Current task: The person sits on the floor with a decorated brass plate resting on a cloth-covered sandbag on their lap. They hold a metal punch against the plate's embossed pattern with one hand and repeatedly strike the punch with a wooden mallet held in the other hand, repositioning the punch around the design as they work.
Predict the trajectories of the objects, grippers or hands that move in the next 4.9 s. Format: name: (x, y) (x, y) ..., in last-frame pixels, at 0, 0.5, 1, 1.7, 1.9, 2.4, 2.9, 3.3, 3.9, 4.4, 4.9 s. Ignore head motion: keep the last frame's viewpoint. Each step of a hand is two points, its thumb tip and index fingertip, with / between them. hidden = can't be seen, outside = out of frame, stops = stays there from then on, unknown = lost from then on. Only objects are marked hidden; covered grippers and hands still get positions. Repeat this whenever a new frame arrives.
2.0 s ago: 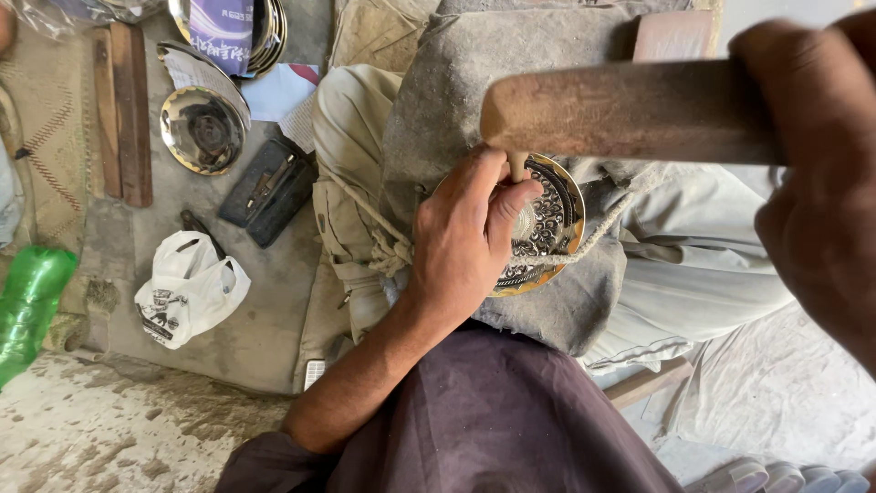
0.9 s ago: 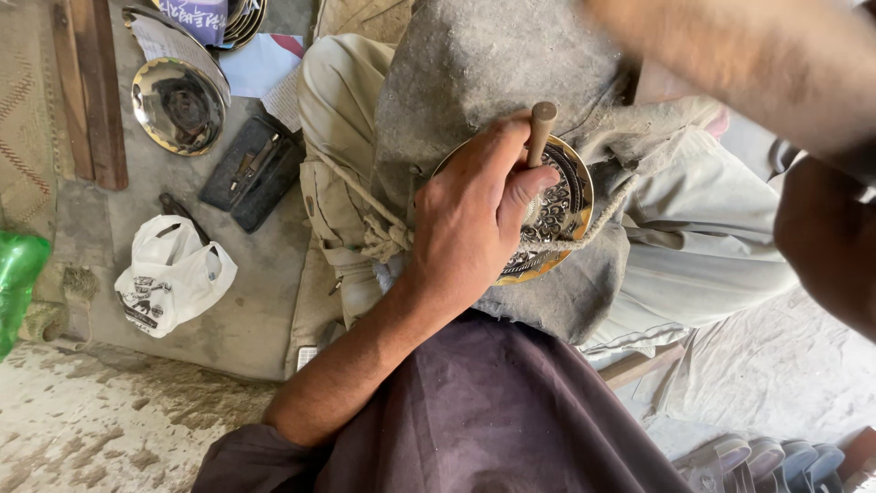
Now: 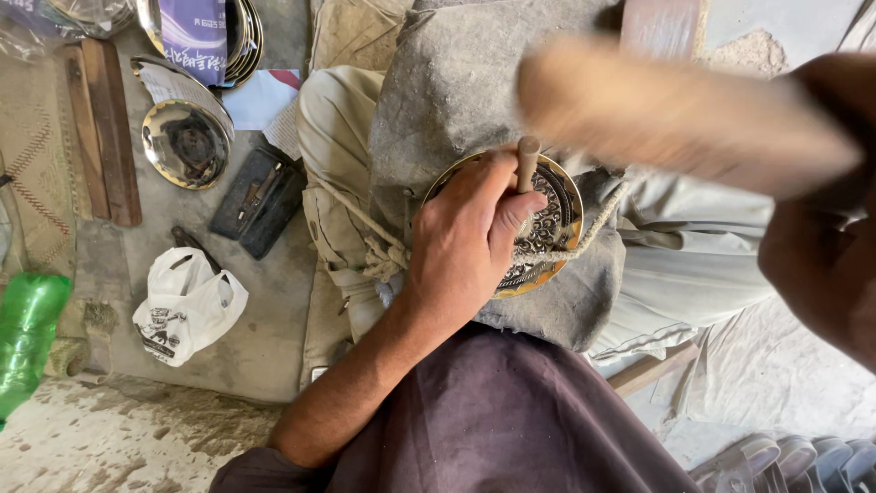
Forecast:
wooden mallet: (698, 120) (688, 147) (702, 149) (783, 68) (649, 98) (721, 40) (659, 98) (656, 105) (661, 121) (709, 69) (685, 122)
metal punch: (526, 173) (531, 181) (539, 178) (504, 147) (510, 158) (511, 145) (510, 156) (512, 164) (516, 171) (515, 175) (518, 185)
left hand: (546, 194)/(528, 165) (548, 202)/(530, 170) (547, 202)/(534, 166) (526, 175)/(501, 134) (527, 176)/(508, 137) (530, 175)/(514, 142) (529, 179)/(508, 154) (529, 185)/(510, 158) (531, 192)/(514, 164) (533, 201)/(515, 179) (535, 211)/(515, 187)
right hand: (808, 158)/(784, 112) (816, 173)/(786, 112) (805, 199)/(773, 132) (787, 164)/(757, 98) (784, 146)/(750, 80) (787, 113)/(744, 43) (781, 118)/(750, 47) (787, 134)/(747, 74) (786, 142)/(756, 89) (799, 160)/(764, 75) (795, 188)/(746, 115)

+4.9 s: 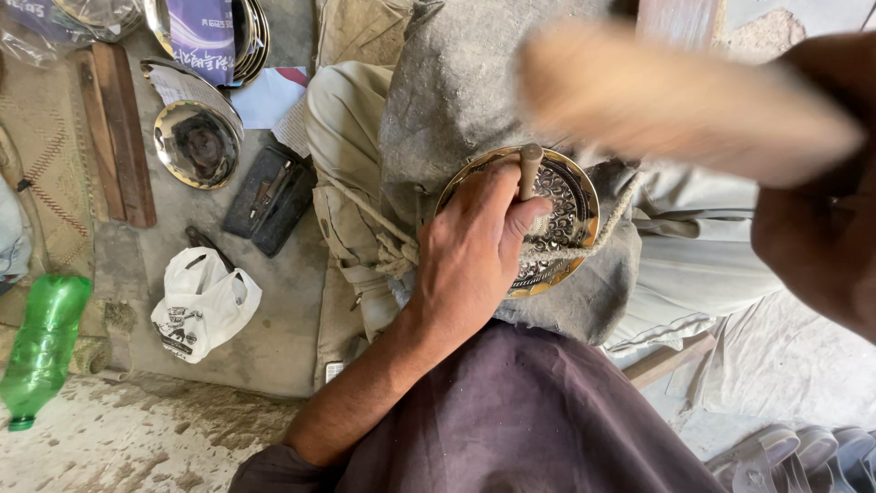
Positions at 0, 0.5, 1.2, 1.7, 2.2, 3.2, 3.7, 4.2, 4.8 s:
wooden mallet: (698, 110) (670, 151) (698, 143) (798, 98) (742, 63) (669, 79) (728, 36) (756, 23) (748, 19)
metal punch: (528, 178) (533, 192) (534, 193) (474, 173) (512, 149) (514, 147) (517, 151) (515, 156) (510, 166)
left hand: (546, 204)/(525, 180) (547, 208)/(528, 186) (550, 218)/(532, 189) (507, 194)/(493, 177) (531, 179)/(510, 128) (530, 177)/(509, 137) (527, 180)/(511, 142) (527, 186)/(512, 151) (527, 192)/(511, 160)
right hand: (812, 174)/(761, 101) (803, 180)/(774, 136) (788, 190)/(763, 141) (782, 187)/(764, 143) (759, 151)/(739, 110) (786, 98)/(748, 56) (768, 102)/(731, 22) (763, 108)/outside (735, 107)/(737, 26)

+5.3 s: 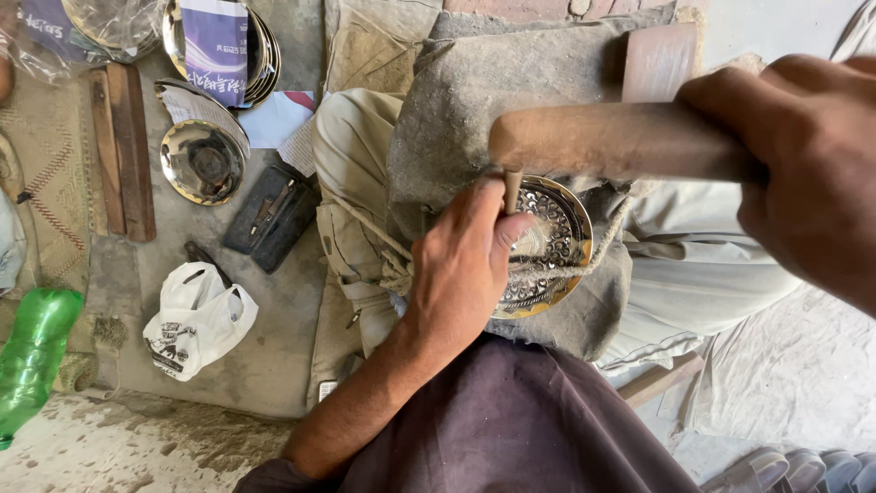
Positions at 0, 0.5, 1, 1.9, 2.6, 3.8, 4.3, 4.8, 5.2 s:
wooden mallet: (643, 142) (642, 126) (651, 122) (624, 227) (746, 184) (631, 150) (649, 136) (619, 160) (628, 165)
metal punch: (512, 196) (511, 205) (515, 214) (509, 239) (433, 222) (500, 198) (493, 202) (497, 207) (497, 212)
left hand: (529, 216)/(510, 193) (527, 229)/(509, 208) (531, 238)/(512, 210) (530, 250)/(512, 215) (475, 226)/(448, 206) (513, 216)/(496, 177) (513, 224)/(495, 193) (516, 231)/(497, 199) (515, 235)/(495, 204)
right hand: (709, 151)/(683, 83) (718, 149)/(690, 95) (723, 170)/(699, 109) (708, 215)/(705, 180) (739, 246)/(727, 206) (729, 185)/(708, 133) (730, 187)/(701, 132) (731, 193)/(696, 133) (739, 211)/(701, 147)

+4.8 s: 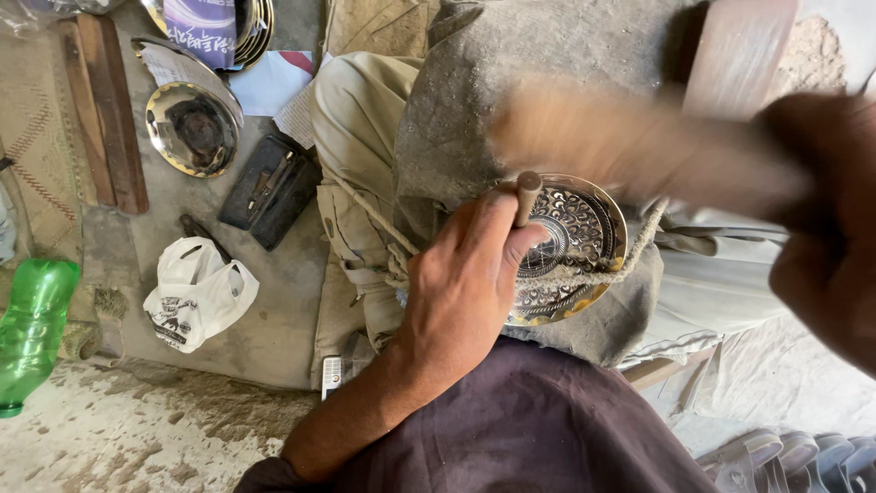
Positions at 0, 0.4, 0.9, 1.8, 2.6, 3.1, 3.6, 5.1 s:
wooden mallet: (671, 151) (680, 157) (680, 195) (720, 165) (794, 247) (788, 268) (713, 255) (702, 235)
metal punch: (524, 205) (524, 210) (519, 231) (514, 206) (608, 238) (612, 242) (604, 242) (588, 228)
left hand: (545, 233)/(525, 196) (543, 237)/(522, 201) (542, 244)/(521, 213) (531, 236)/(510, 200) (582, 267)/(612, 224) (578, 273)/(620, 236) (575, 267)/(608, 229) (574, 258)/(596, 212)
right hand: (808, 200)/(773, 123) (814, 221)/(776, 141) (816, 229)/(787, 158) (788, 240)/(774, 197) (756, 324)/(764, 311) (754, 308)/(770, 277) (744, 314)/(747, 293) (761, 287)/(782, 229)

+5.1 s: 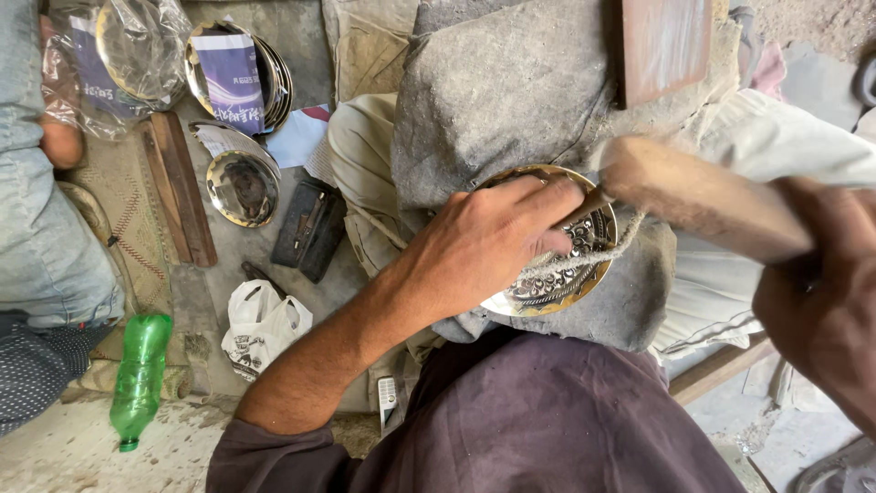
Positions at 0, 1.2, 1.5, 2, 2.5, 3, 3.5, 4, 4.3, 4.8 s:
wooden mallet: (714, 201) (718, 177) (776, 140) (709, 172) (730, 161) (774, 137) (704, 173) (745, 147) (736, 159) (844, 242)
metal punch: (578, 212) (563, 204) (558, 203) (546, 204) (539, 200) (541, 210) (541, 207) (544, 202) (546, 205) (574, 198)
left hand: (570, 242)/(583, 196) (563, 238)/(558, 195) (560, 241)/(549, 199) (558, 238)/(544, 196) (552, 237)/(530, 199) (551, 243)/(532, 207) (549, 239)/(531, 200) (547, 235)/(531, 203) (549, 238)/(532, 205) (559, 223)/(566, 184)
right hand: (791, 245)/(797, 180) (783, 242)/(794, 188) (785, 234)/(796, 183) (776, 232)/(788, 185) (774, 232)/(787, 186) (771, 233)/(784, 192) (770, 232)/(785, 194) (768, 235)/(785, 202) (767, 237)/(784, 206) (782, 290)/(799, 273)

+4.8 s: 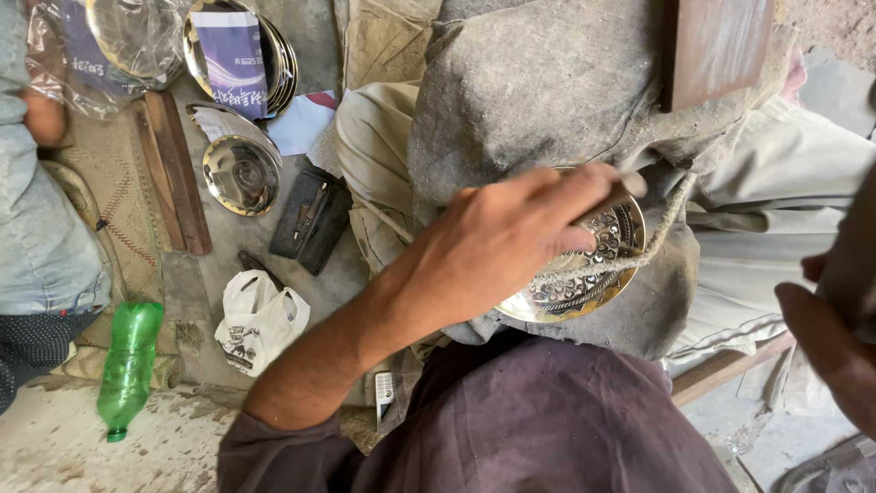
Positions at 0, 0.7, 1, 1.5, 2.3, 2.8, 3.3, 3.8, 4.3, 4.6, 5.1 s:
wooden mallet: (856, 253) (851, 236) (841, 263) (847, 250) (762, 197) (785, 182) (810, 179) (843, 151) (842, 214) (838, 246) (863, 242)
metal punch: (605, 203) (620, 218) (623, 215) (616, 209) (605, 200) (596, 200) (591, 199) (588, 201) (569, 190) (612, 214) (618, 216)
left hand: (587, 229)/(597, 188) (573, 229)/(626, 197) (574, 230)/(624, 192) (577, 233)/(613, 193) (583, 241)/(594, 190) (582, 238)/(589, 192) (578, 239)/(585, 191) (576, 240)/(579, 191) (582, 227)/(571, 180) (599, 250)/(630, 191) (594, 247)/(624, 201)
right hand: (790, 299)/(807, 282) (784, 307)/(792, 282) (787, 296)/(796, 277) (790, 288)/(799, 265) (800, 274)/(804, 245) (814, 266)/(811, 236) (792, 272)/(794, 254) (777, 274)/(785, 255) (786, 305)/(803, 286) (770, 326)/(785, 314) (786, 309)/(808, 292)

